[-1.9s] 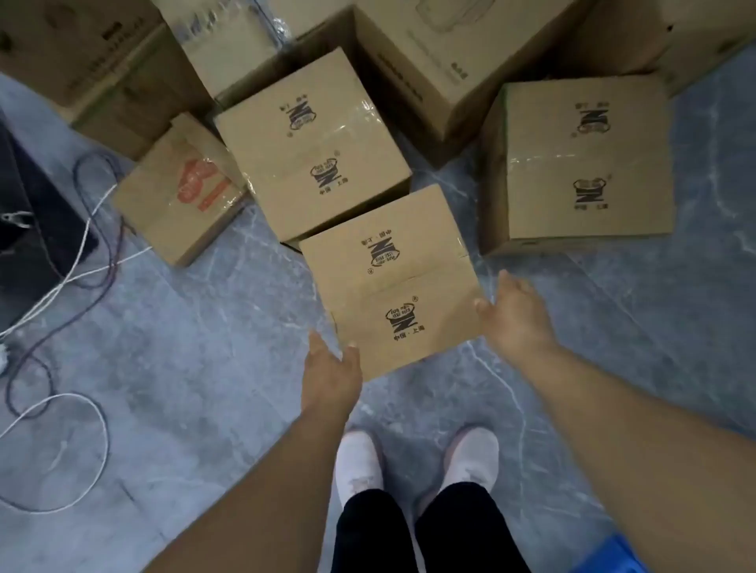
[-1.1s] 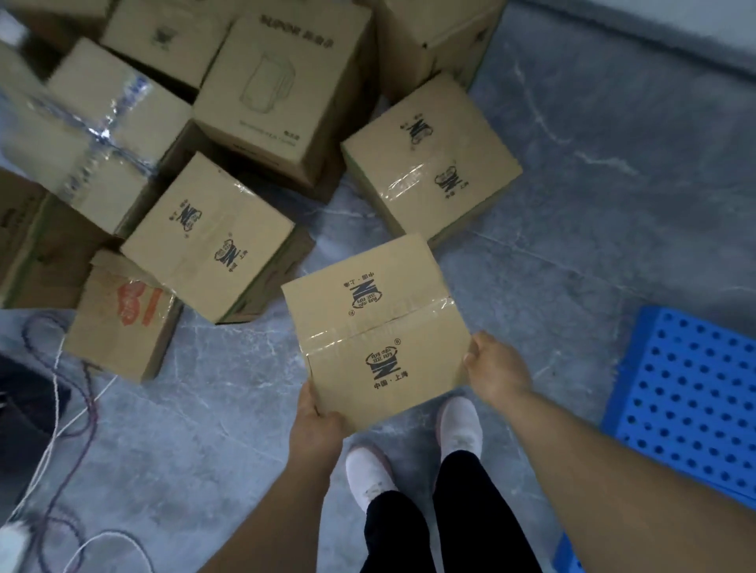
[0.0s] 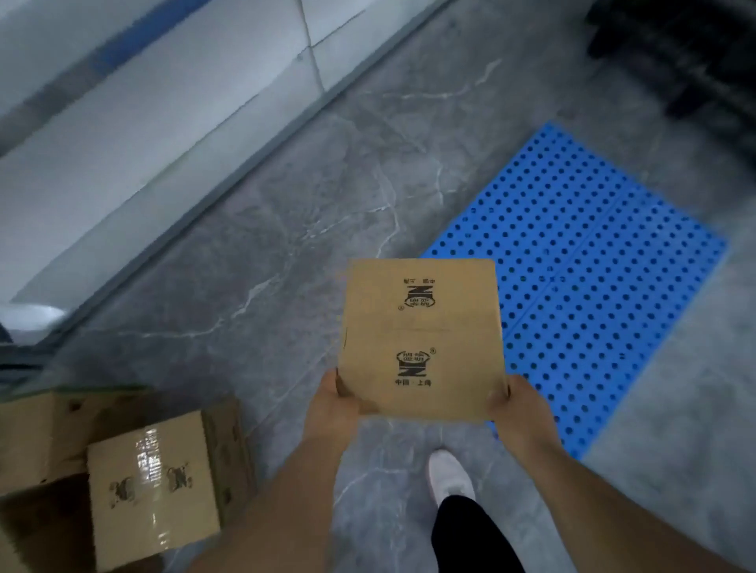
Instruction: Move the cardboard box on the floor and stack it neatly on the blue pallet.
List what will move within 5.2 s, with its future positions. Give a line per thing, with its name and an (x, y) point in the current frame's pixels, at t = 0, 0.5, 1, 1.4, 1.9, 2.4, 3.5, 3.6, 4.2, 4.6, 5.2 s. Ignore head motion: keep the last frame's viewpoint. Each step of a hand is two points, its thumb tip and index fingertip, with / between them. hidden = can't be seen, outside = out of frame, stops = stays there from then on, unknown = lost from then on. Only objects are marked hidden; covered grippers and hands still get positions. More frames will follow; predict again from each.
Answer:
cardboard box with black logos and green trim: (422, 338) (468, 316) (464, 311) (463, 309) (464, 308) (466, 300) stops
cardboard box with black logos and green trim: (165, 487) (165, 487) (165, 487) (165, 487) (165, 487) (165, 487) (165, 487) (165, 487) (176, 471) (214, 446) (266, 443)
left hand: (348, 399)/(351, 370) (386, 326)/(394, 306) (394, 304)/(409, 292) (395, 302)/(406, 283) (396, 303)/(402, 282) (358, 318)/(339, 291) (135, 534)/(117, 543) (143, 540)/(124, 553) (193, 527)/(191, 531) (186, 517)/(184, 498) (188, 504)/(190, 470)
right hand: (497, 391)/(498, 397) (501, 390)/(500, 392) (490, 367)/(487, 373) (486, 368)/(482, 372) (487, 369)/(485, 374) (435, 363)/(451, 353) (175, 429)/(192, 405) (175, 429)/(189, 407) (212, 428)/(220, 406) (268, 427)/(276, 414) (343, 477)/(351, 467)

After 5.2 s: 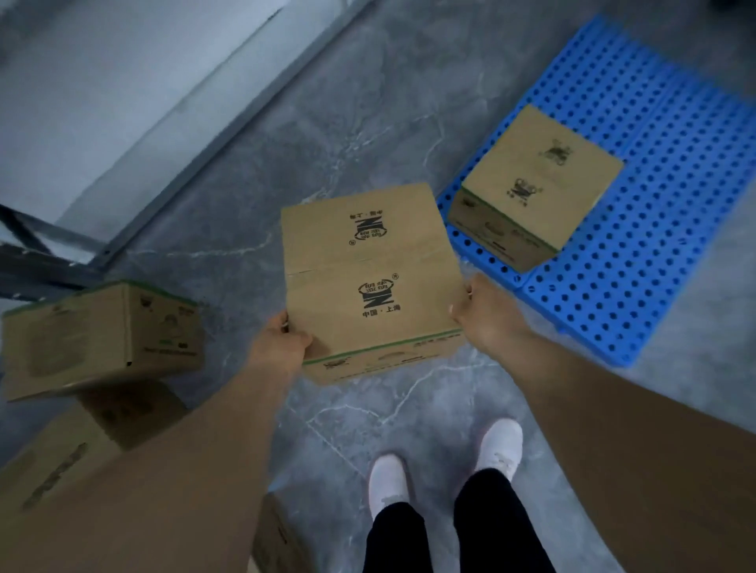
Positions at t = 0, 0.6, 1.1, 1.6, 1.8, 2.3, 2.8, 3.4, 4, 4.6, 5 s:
cardboard box with black logos and green trim: (373, 278) (599, 204) (682, 237) (633, 248) (625, 243) (611, 247) (612, 244) (597, 234) stops
left hand: (306, 331)/(298, 310) (581, 206)/(571, 172) (651, 229)/(651, 189) (597, 247)/(597, 218) (586, 246)/(586, 215) (571, 249)/(573, 221) (573, 245)/(577, 216) (595, 247)/(592, 211) (674, 289)/(614, 254) (623, 521)/(463, 444) unknown
right hand: (458, 298)/(461, 295) outside outside (706, 318)/(709, 316) (693, 313)/(699, 309) (669, 311)/(675, 308) (672, 307)/(678, 304) (687, 309)/(702, 303) outside outside unknown

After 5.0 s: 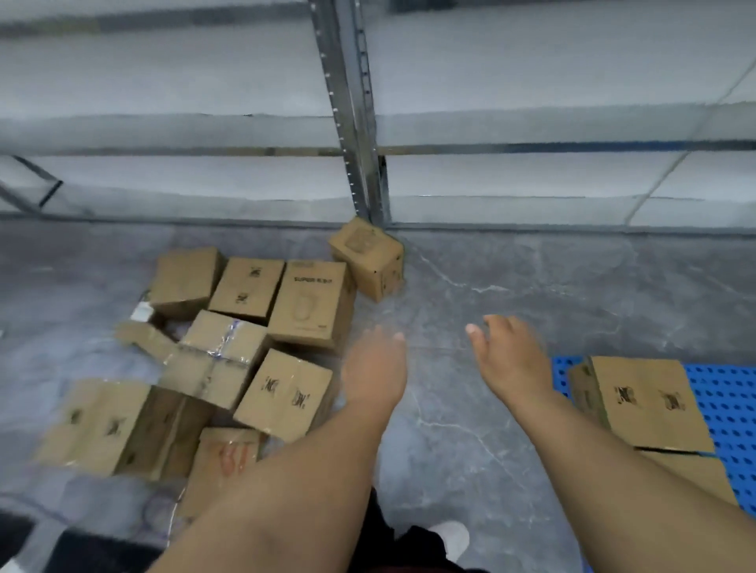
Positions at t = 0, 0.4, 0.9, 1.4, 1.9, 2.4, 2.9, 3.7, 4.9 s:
cardboard box with black logos and green trim: (286, 396) (286, 396) (286, 396) (286, 396) (282, 393) (281, 385) (294, 374) (450, 541) outside
left hand: (396, 333)/(375, 323) (278, 346)/(261, 342) (234, 384)/(222, 389) (267, 410)/(249, 426) (287, 425)/(283, 434) (264, 426)/(252, 424) (257, 420)/(254, 410) outside outside
right hand: (472, 324)/(487, 321) (335, 314)/(357, 308) (276, 333)/(293, 328) (305, 363)/(315, 359) (314, 374)/(321, 363) (314, 372)/(316, 366) (341, 379)/(344, 367) outside outside

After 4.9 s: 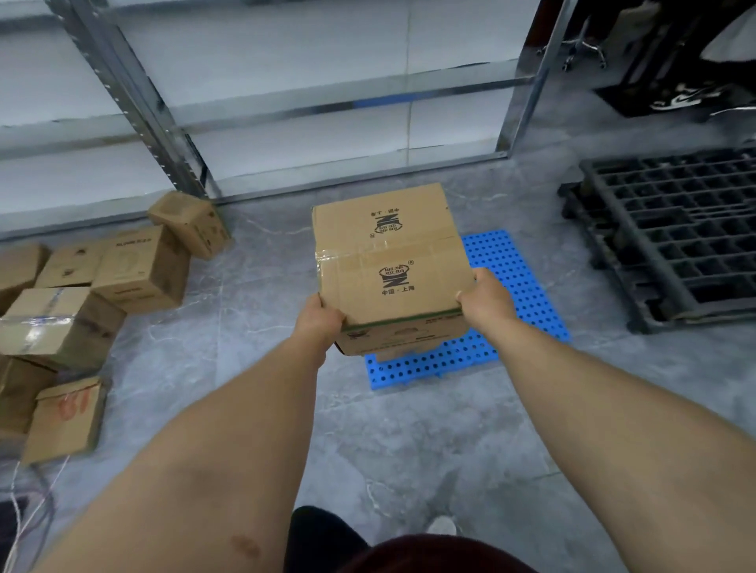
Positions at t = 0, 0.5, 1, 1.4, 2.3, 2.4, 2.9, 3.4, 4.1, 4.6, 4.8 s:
cardboard box with black logos and green trim: (393, 266) (499, 231) (531, 222) (503, 258) (467, 300) (467, 300) (468, 299) (473, 286) (473, 286) (465, 294) (468, 295)
left hand: (338, 314)/(331, 297) (451, 268)/(438, 247) (501, 252)/(484, 237) (483, 284)/(470, 273) (447, 325)/(433, 312) (446, 325)/(433, 311) (447, 324)/(433, 311) (448, 311)/(429, 302) (452, 303)/(433, 299) (441, 321)/(429, 316) (441, 321)/(430, 315)
right hand: (464, 290)/(468, 278) (558, 259)/(552, 250) (579, 248)/(575, 239) (539, 275)/(537, 266) (499, 311)/(495, 304) (498, 310)/(495, 302) (498, 308)/(498, 302) (507, 293)/(503, 290) (501, 295)/(504, 293) (496, 306)/(498, 305) (499, 310)/(500, 309)

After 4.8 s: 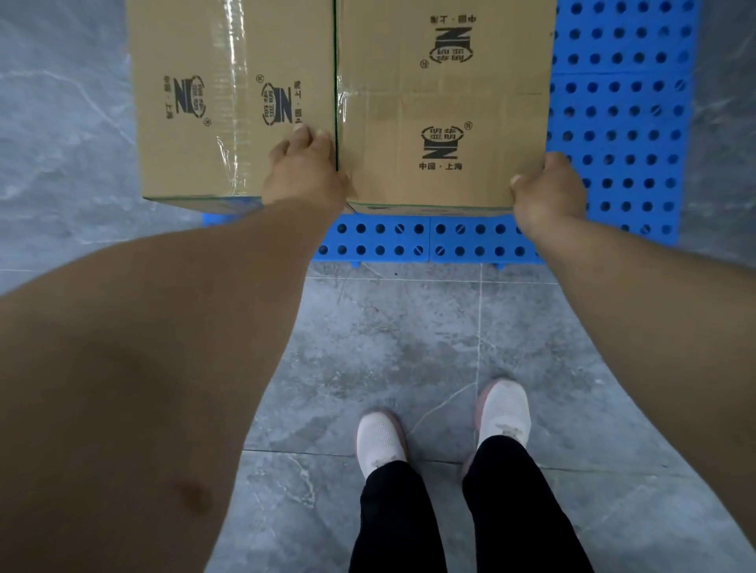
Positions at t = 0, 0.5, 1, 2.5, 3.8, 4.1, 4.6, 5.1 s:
left hand: (342, 168)/(322, 139) (340, 179)/(325, 137) (347, 186)/(338, 140) unknown

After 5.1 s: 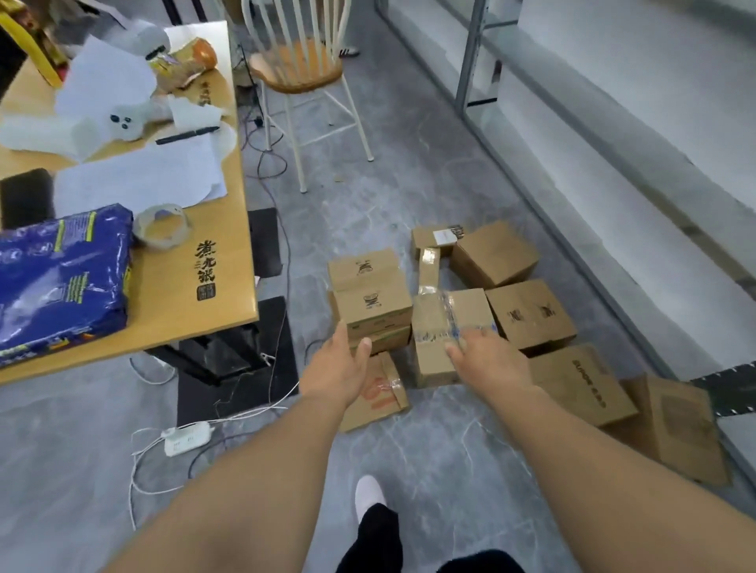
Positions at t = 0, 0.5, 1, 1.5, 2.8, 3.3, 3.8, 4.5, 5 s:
cardboard box with black logos and green trim: (370, 292) (370, 292) (368, 286) (372, 284) outside hidden hidden hidden hidden
left hand: (364, 334)/(341, 314) (359, 300)/(337, 294) (352, 305)/(337, 309) (357, 311)/(343, 306) outside outside unknown
right hand: (449, 339)/(459, 340) (412, 288)/(424, 290) (404, 294)/(409, 299) (414, 295)/(416, 296) outside unknown

